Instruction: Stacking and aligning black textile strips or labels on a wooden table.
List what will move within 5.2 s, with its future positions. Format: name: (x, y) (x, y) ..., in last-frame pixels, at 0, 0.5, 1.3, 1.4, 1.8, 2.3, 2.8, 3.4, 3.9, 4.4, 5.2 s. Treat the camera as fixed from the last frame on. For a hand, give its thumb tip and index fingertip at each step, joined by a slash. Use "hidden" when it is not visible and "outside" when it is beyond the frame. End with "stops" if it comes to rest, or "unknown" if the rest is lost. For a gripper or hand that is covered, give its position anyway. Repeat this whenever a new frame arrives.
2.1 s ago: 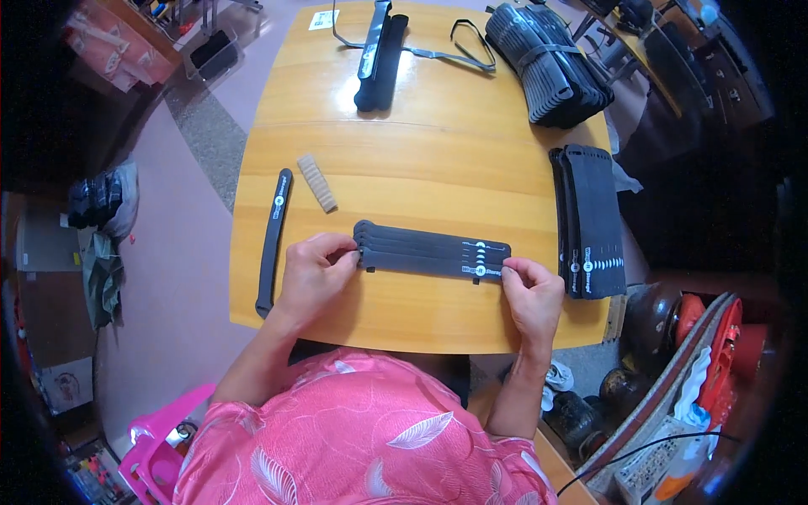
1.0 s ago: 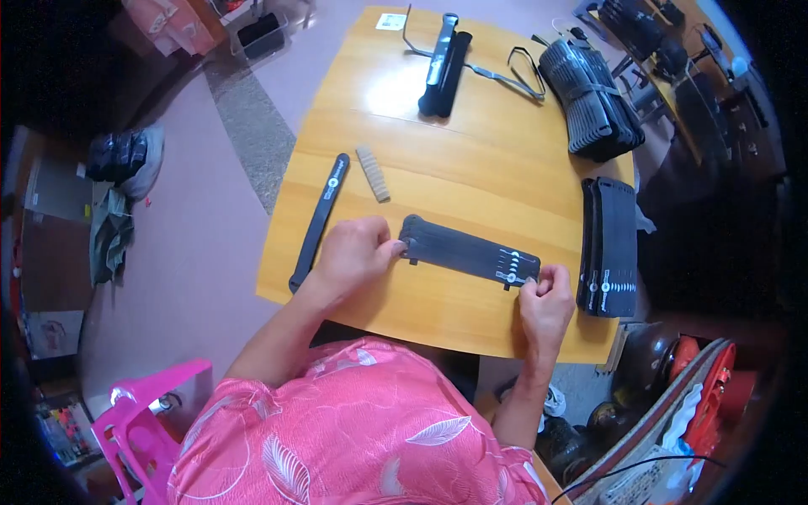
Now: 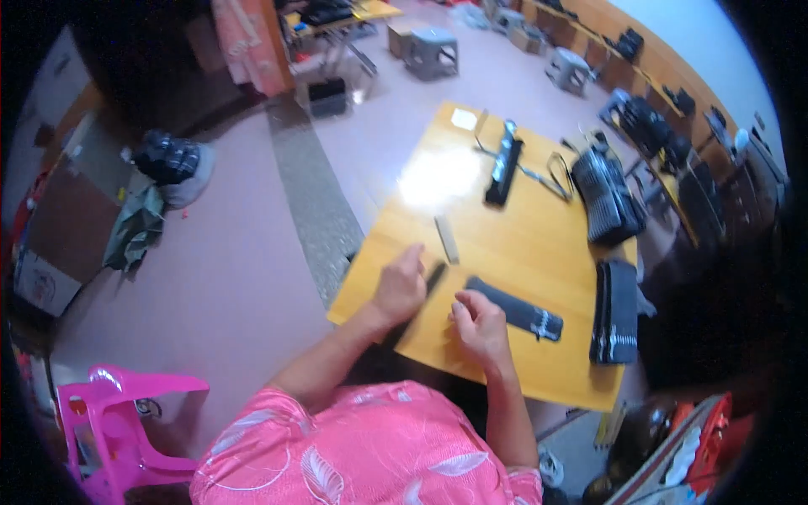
thin stack of black straps with white logo: (420, 300) (428, 329) (461, 321) (464, 321) (473, 332) (481, 354) (468, 361) (471, 359) (418, 358) (407, 340) (397, 273)
black strap with white logo: hidden hidden hidden hidden hidden hidden hidden hidden (449, 347) (436, 342) (539, 370)
left hand: (417, 274)/(424, 252) (433, 294)/(434, 279) (459, 327)/(465, 321) (462, 328)/(469, 320) (468, 342)/(481, 326) (468, 360)/(487, 347) (457, 366)/(479, 360) (472, 367)/(484, 356) (444, 304)/(446, 314) (430, 280)/(432, 290) (510, 331)/(523, 310)
right hand: (458, 305)/(461, 299) (436, 307)/(433, 290) (473, 323)/(471, 313) (473, 325)/(471, 315) (478, 332)/(472, 323) (481, 347)/(476, 340) (468, 361)/(462, 362) (476, 364)/(476, 370) (456, 368)/(459, 353) (453, 362)/(454, 353) (567, 394)/(573, 389)

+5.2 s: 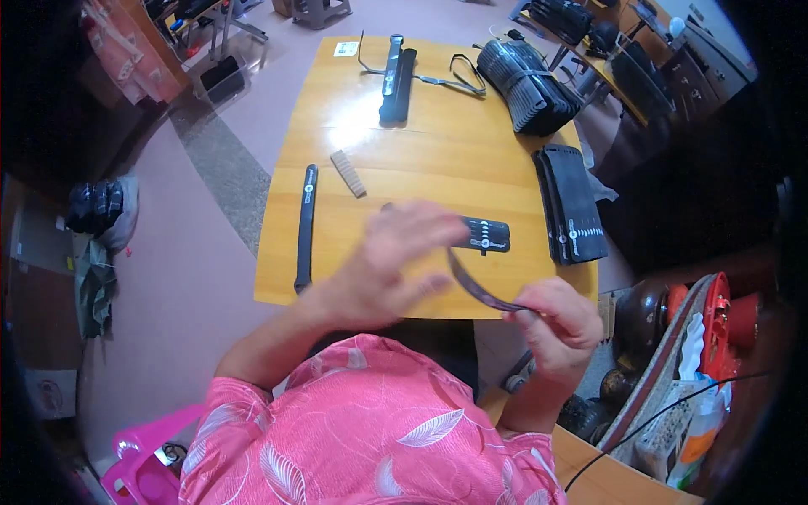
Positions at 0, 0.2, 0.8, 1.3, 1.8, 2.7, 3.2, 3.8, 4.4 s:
thin stack of black straps with white logo: (306, 229) (306, 229) (306, 229) (306, 229) (306, 229) (306, 229) (306, 229) (306, 229) (325, 198)
black strap with white logo: (478, 293) (491, 287) (446, 250) (443, 248) (441, 250) (441, 247) (441, 248) (426, 239) (441, 240)
left hand: (429, 254)/(436, 226) (430, 295)/(441, 278) (380, 244)/(379, 238) (380, 241)/(377, 237) (375, 242)/(373, 238) (380, 242)/(375, 235) (377, 241)/(368, 234) (389, 232)/(386, 227) (330, 213)/(321, 208)
right hand: (524, 315)/(529, 307) (553, 292)/(556, 289) (515, 255)/(512, 252) (511, 252)/(511, 250) (507, 253)/(507, 251) (510, 252)/(511, 251) (509, 252)/(512, 250) (460, 239)/(473, 240) (447, 256)/(449, 246)

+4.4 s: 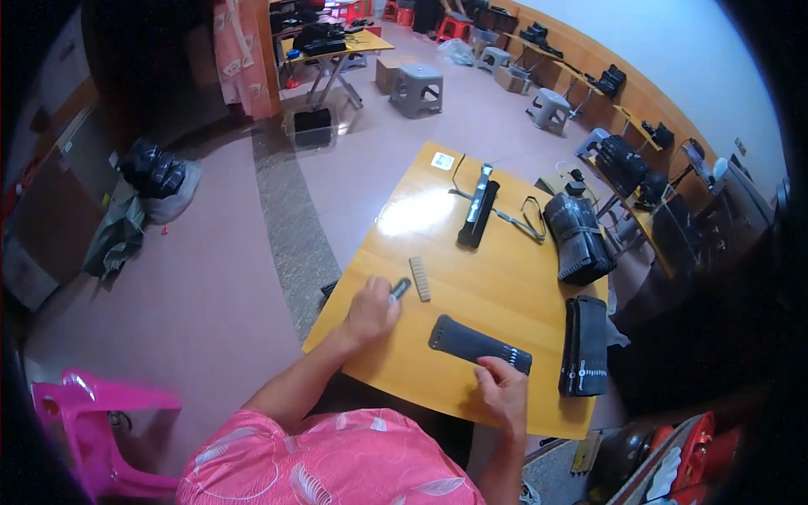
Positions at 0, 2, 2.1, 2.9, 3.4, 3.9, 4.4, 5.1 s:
thin stack of black straps with white logo: (396, 292) (445, 388) (444, 388) (451, 393) (440, 375) (408, 385) (392, 311) (361, 311)
left hand: (396, 305)/(390, 298) (443, 392)/(455, 378) (442, 391)/(453, 378) (447, 400)/(457, 390) (437, 371)/(442, 379) (425, 354)/(429, 368) (383, 248)/(378, 255) (396, 253)/(388, 248)
right hand: (479, 369)/(483, 361) (450, 386)/(446, 374) (450, 386)/(446, 374) (452, 392)/(448, 406) (440, 386)/(435, 391) (423, 391)/(429, 375) (493, 468)/(506, 458) (542, 438)/(540, 434)

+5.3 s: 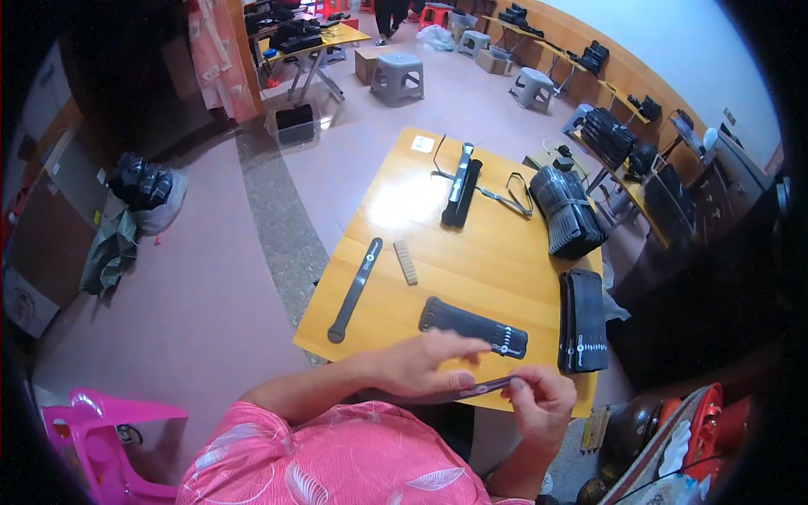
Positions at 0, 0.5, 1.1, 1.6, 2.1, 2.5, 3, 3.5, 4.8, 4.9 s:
thin stack of black straps with white logo: (355, 289) (355, 289) (355, 289) (355, 289) (355, 289) (355, 289) (355, 289) (355, 289) (433, 350) (434, 351)
black strap with white logo: (457, 394) (464, 364) (464, 349) (463, 349) (464, 349) (464, 347) (464, 346) (461, 336) (470, 336) (470, 336)
left hand: (468, 368)/(478, 345) (412, 353)/(417, 349) (419, 324)/(420, 320) (418, 324)/(416, 320) (421, 325)/(418, 321) (420, 324)/(417, 320) (416, 327)/(406, 324) (438, 325)/(437, 321) (427, 357)/(436, 349) (428, 358)/(436, 348)
right hand: (517, 383)/(513, 382) (531, 368)/(530, 368) (524, 360)/(522, 363) (522, 357)/(522, 361) (523, 359)/(525, 362) (523, 356)/(526, 362) (526, 358)/(533, 364) (479, 341)/(495, 347) (440, 351)/(436, 344) (441, 352)/(436, 345)

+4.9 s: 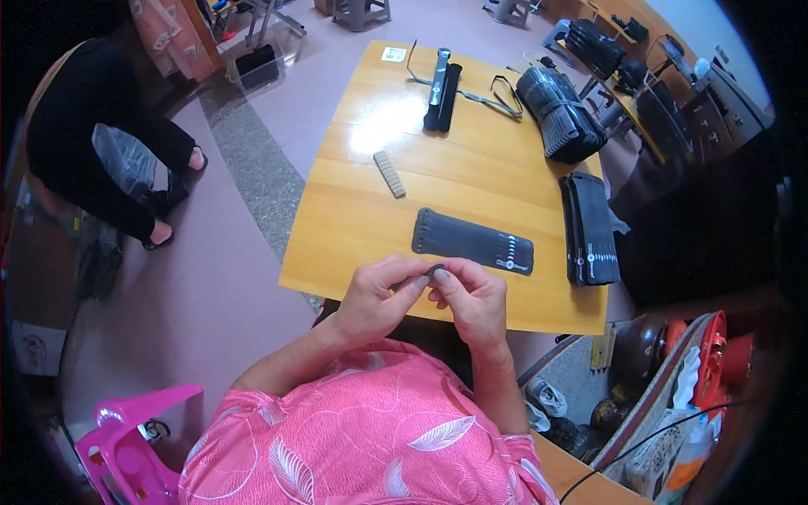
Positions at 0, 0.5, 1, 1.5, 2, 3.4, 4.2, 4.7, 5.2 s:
thin stack of black straps with white logo: (431, 273) (439, 276) (437, 283) (442, 284) (452, 292) (408, 289) (318, 218) (344, 225) (344, 225)
black strap with white logo: hidden hidden hidden hidden hidden hidden (558, 417) (510, 268) (495, 276)
left hand: (425, 283)/(433, 269) (428, 285)/(438, 271) (441, 290)/(448, 273) (445, 302)/(446, 278) (448, 312)/(452, 296) (403, 263)/(412, 271) (313, 165)/(317, 172) (459, 262)/(476, 236) (426, 286)/(434, 278)
right hand: (439, 273)/(432, 265) (443, 275)/(433, 267) (454, 278)/(445, 266) (459, 276)/(448, 275) (461, 289)/(458, 299) (409, 297)/(415, 273) (618, 373)/(628, 362) (565, 293)/(567, 286) (550, 292)/(548, 287)

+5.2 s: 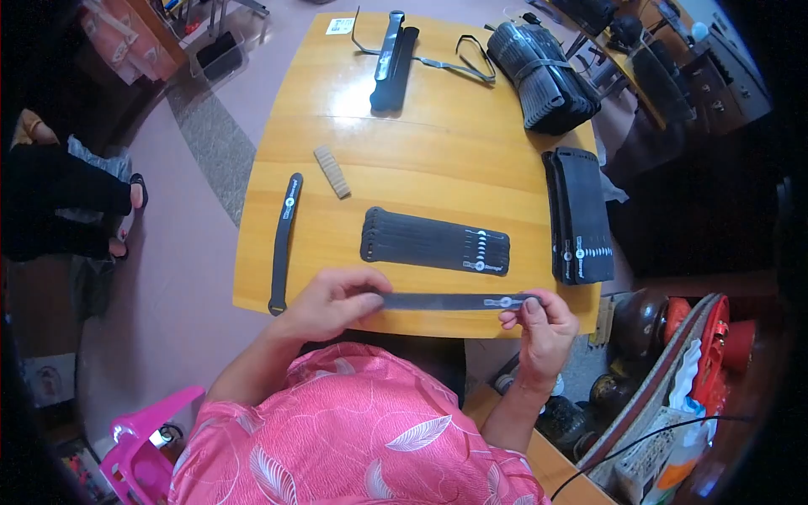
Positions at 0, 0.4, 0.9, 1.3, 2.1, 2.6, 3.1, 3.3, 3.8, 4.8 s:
thin stack of black straps with white logo: (283, 242) (283, 242) (283, 242) (283, 242) (283, 242) (313, 243) (363, 313) (367, 321) (365, 324) (375, 354)
black strap with white logo: (448, 302) (434, 269) (433, 266) (434, 266) (434, 262) (415, 277) stops
left hand: (378, 302)/(388, 291) (367, 267)/(364, 262) (368, 261)/(361, 256) (361, 259)/(357, 255) (353, 250)/(339, 254) (327, 252)/(309, 246) (365, 319)/(372, 303) (367, 322)/(373, 309) (367, 337)/(373, 322) (365, 357)/(367, 352)
right hand: (527, 303)/(525, 295) (511, 281)/(510, 275) (506, 276)/(507, 271) (502, 273)/(504, 270) (506, 270)/(517, 259) (420, 283)/(420, 264) (381, 307)/(381, 291) (382, 311)/(382, 295) (397, 313)/(391, 305) (383, 348)/(388, 356)

